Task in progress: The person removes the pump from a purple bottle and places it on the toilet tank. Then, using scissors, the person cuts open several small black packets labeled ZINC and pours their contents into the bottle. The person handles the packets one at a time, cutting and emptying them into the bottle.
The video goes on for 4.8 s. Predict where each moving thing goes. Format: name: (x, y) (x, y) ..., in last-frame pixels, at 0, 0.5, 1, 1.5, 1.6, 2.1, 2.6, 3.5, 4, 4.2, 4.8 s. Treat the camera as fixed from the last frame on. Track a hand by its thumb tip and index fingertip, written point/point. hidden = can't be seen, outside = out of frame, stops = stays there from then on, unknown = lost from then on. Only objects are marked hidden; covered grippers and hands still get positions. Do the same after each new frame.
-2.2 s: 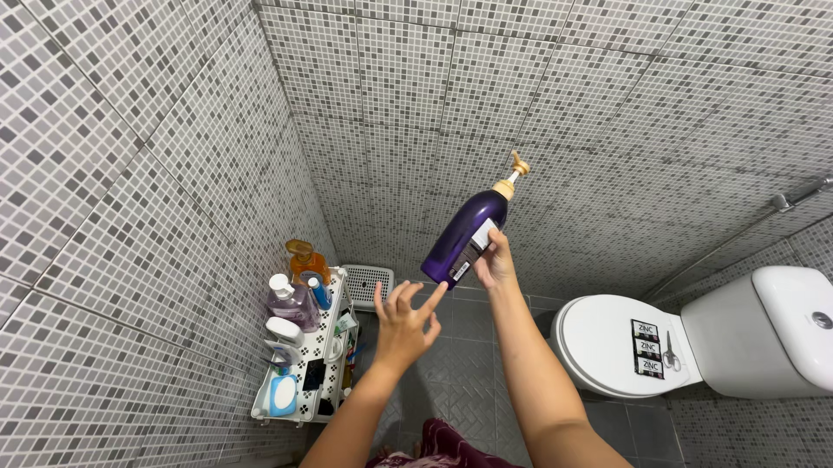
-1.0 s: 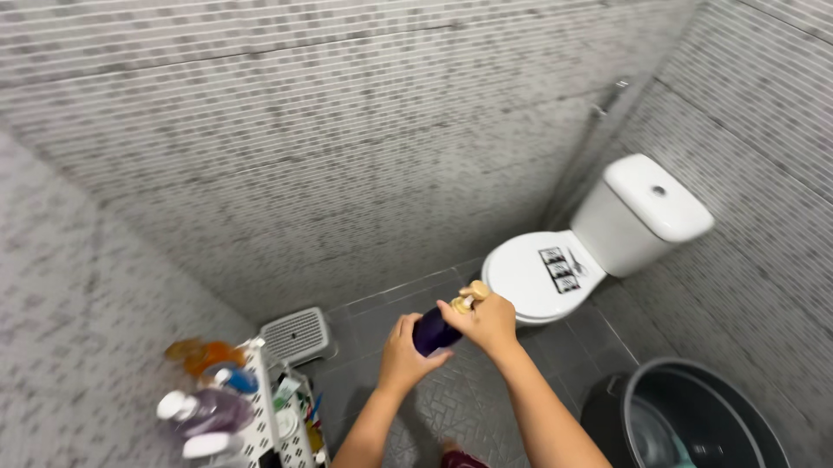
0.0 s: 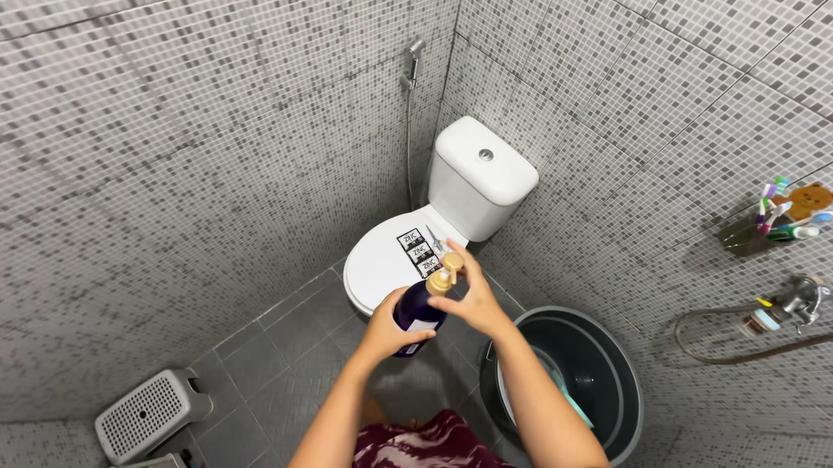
purple bottle: (418, 315) (415, 259) (414, 214) (446, 179) (455, 173) (455, 157) (425, 158) (411, 165) (407, 165) stops
gold pump with white tube: (441, 277) (439, 226) (439, 191) (468, 149) (476, 144) (473, 130) (443, 128) (446, 109) (445, 106) (449, 103) (466, 99)
left hand: (433, 335)/(416, 291) (427, 278)/(413, 241) (424, 235)/(416, 201) (458, 197)/(440, 166) (467, 190)/(450, 163) (471, 170)/(448, 147) (441, 171)/(416, 150) (426, 179)/(399, 158) (423, 179)/(393, 158) stops
right hand: (432, 302)/(453, 242) (431, 250)/(464, 192) (431, 210)/(463, 163) (465, 169)/(490, 121) (471, 157)/(494, 113) (467, 145)/(480, 101) (449, 143)/(446, 112) (445, 116)/(444, 105) (448, 109)/(449, 100) (453, 104)/(454, 91) (479, 90)/(480, 76)

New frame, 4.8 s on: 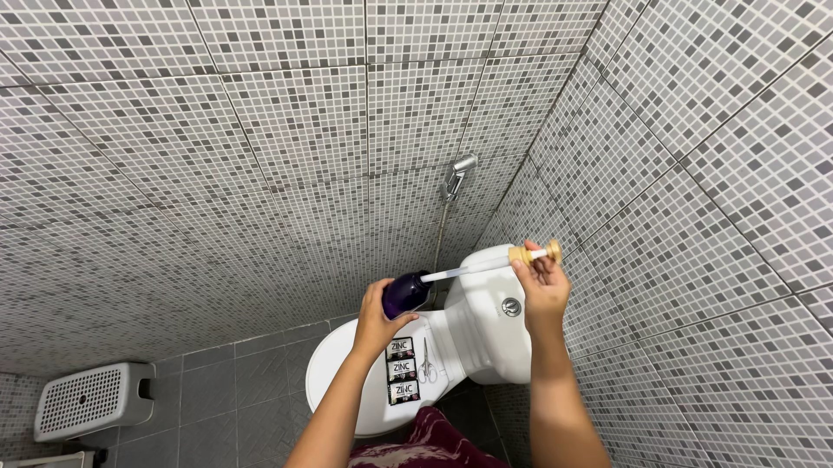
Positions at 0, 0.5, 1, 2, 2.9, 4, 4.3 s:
purple bottle: (404, 294) (404, 290) (405, 289) (405, 289) (440, 289) (506, 275) (506, 275)
gold pump with white tube: (498, 263) (505, 271) (503, 271) (470, 287) (530, 287) (548, 329) (533, 337)
left hand: (417, 318)/(394, 282) (419, 314)/(394, 278) (419, 311)/(394, 276) (422, 310)/(395, 276) (454, 308)/(431, 277) (486, 313)/(473, 288) (526, 359)/(528, 323)
right hand: (516, 262)/(528, 242) (537, 270)/(541, 255) (537, 267)/(530, 266) (495, 284)/(480, 294) (535, 298)/(514, 300) (543, 330)/(522, 327) (536, 327)/(520, 334)

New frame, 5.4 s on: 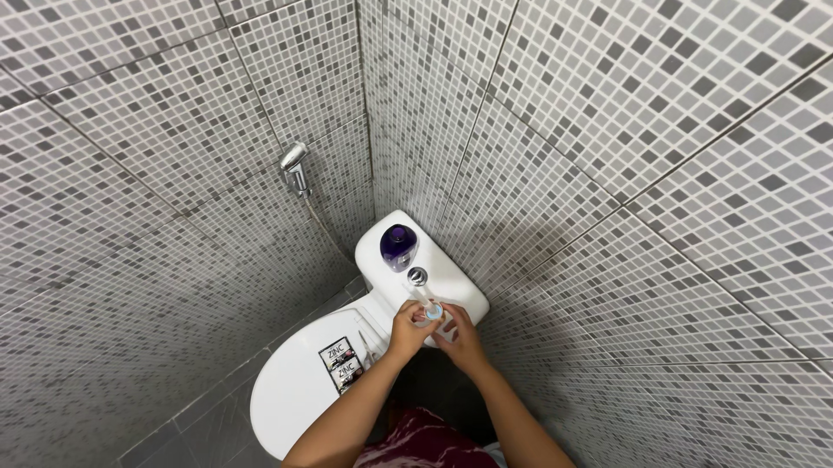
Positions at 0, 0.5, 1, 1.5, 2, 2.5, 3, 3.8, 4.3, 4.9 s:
gold pump with white tube: (429, 311) (431, 323) (435, 309) (426, 230) (403, 222) (404, 223) (405, 223) (400, 231) stops
left hand: (440, 321)/(430, 307) (428, 343)/(426, 321) (434, 334)/(437, 314) (409, 274)/(386, 258) (413, 264)/(375, 233) (405, 268)/(385, 239) stops
right hand: (435, 338)/(442, 306) (424, 347)/(431, 324) (432, 339)/(438, 315) (432, 261)/(439, 247) (417, 249)/(423, 232) (420, 253)/(424, 234) (423, 251)/(419, 234) (420, 257)/(414, 236) (418, 273)/(413, 237) (419, 269)/(416, 237)

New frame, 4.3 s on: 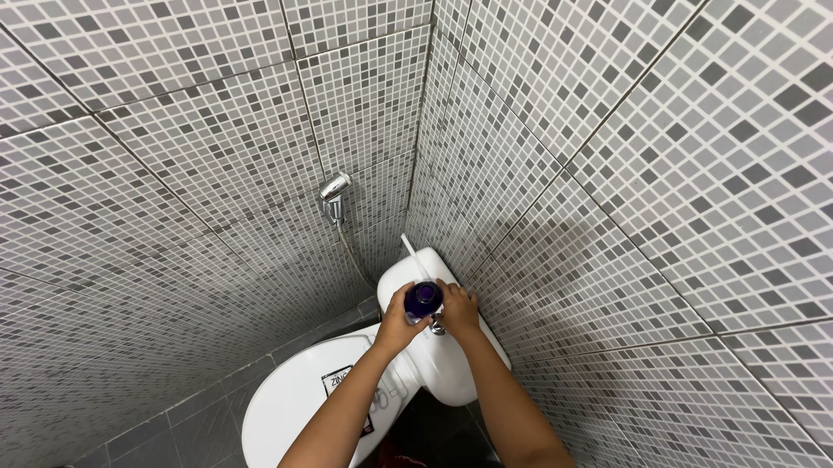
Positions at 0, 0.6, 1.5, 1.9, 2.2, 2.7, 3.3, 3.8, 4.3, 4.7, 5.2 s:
gold pump with white tube: (424, 272) (422, 271) (421, 289) stops
metal scissors: (381, 394) (381, 394) (381, 394) (381, 394) (374, 411) (366, 399) (443, 382) (520, 396) (538, 403) (541, 416) (525, 427)
strip of black ZINC packets: (346, 396) (346, 396) (346, 396) (346, 396) (343, 425) (338, 396) (359, 376) (428, 390) (445, 409) (451, 443) (457, 455)
left hand: (431, 320)/(411, 282) (425, 318)/(410, 284) (341, 405)/(331, 386) (334, 420)/(324, 405) (334, 417)/(317, 399) (333, 393)/(323, 376) (340, 388)/(342, 364) (382, 397)/(381, 367) (404, 416)/(395, 382) outside/(409, 428) outside/(435, 444)
right hand: (438, 319)/(438, 280) (439, 314)/(442, 281) (401, 393)/(399, 384) (376, 408)/(380, 397) (368, 421)/(384, 411) (352, 399)/(367, 392) (391, 399)/(405, 382) (488, 396)/(500, 378) (517, 400)/(519, 392) (509, 413)/(509, 404) (486, 431)/(489, 433)

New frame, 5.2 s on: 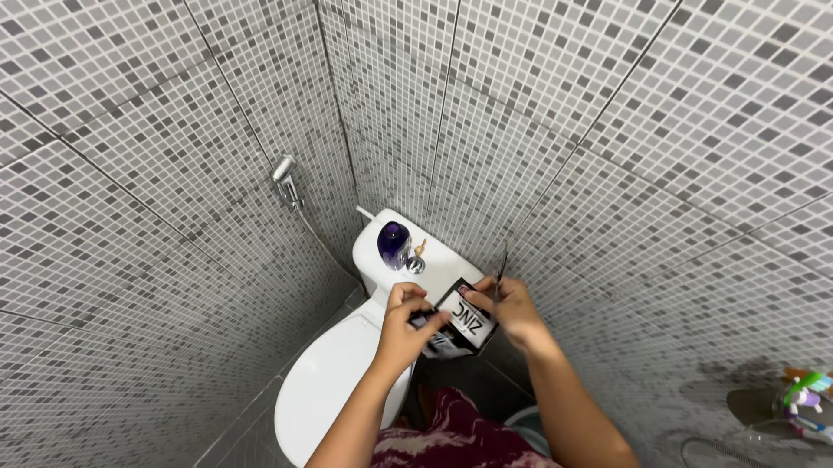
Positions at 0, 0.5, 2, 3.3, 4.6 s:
metal scissors: (498, 282) (499, 302) (458, 339) (452, 340) (438, 336)
strip of black ZINC packets: (456, 322) (447, 335) (387, 327) (382, 314) (405, 341)
left hand: (447, 321)/(433, 310) (432, 321)/(430, 315) (384, 320)/(388, 295) (377, 322)/(381, 294) (408, 342)/(412, 305)
right hand: (471, 295)/(473, 295) (469, 315)/(464, 310) (462, 371)/(468, 362) (460, 369)/(476, 364) (439, 355)/(465, 353)

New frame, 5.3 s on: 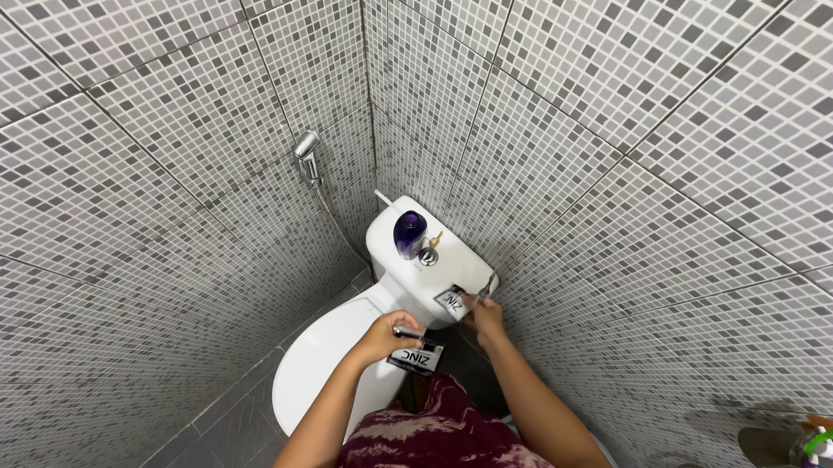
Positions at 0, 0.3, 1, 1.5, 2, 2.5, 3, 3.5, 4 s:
metal scissors: (483, 294) (488, 275) (500, 288) (492, 348) (480, 341) (472, 337) (470, 343) (465, 306) (474, 281)
strip of black ZINC packets: (415, 354) (409, 358) (449, 317) (427, 309) (428, 319) (446, 324) (441, 339) (427, 355) (418, 351)
single black ZINC packet: (454, 303) (457, 270) stops
single black ZINC packet: hidden hidden hidden hidden hidden hidden (464, 311) (449, 324) (453, 264)
left hand: (420, 345)/(418, 331) (414, 350)/(409, 338) (432, 330)/(426, 275) (412, 312)/(431, 282) (416, 315)/(440, 285) (429, 326)/(455, 299) (433, 336)/(457, 308) (423, 345)/(439, 320) (415, 345)/(418, 318)
right hand: (464, 296)/(464, 296) (471, 278)/(472, 281) (480, 294)/(477, 294) (503, 374)/(512, 377) (487, 362)/(500, 370) (477, 359)/(495, 366) (470, 361)/(493, 368) (453, 314)/(452, 307) (465, 285)/(464, 283)

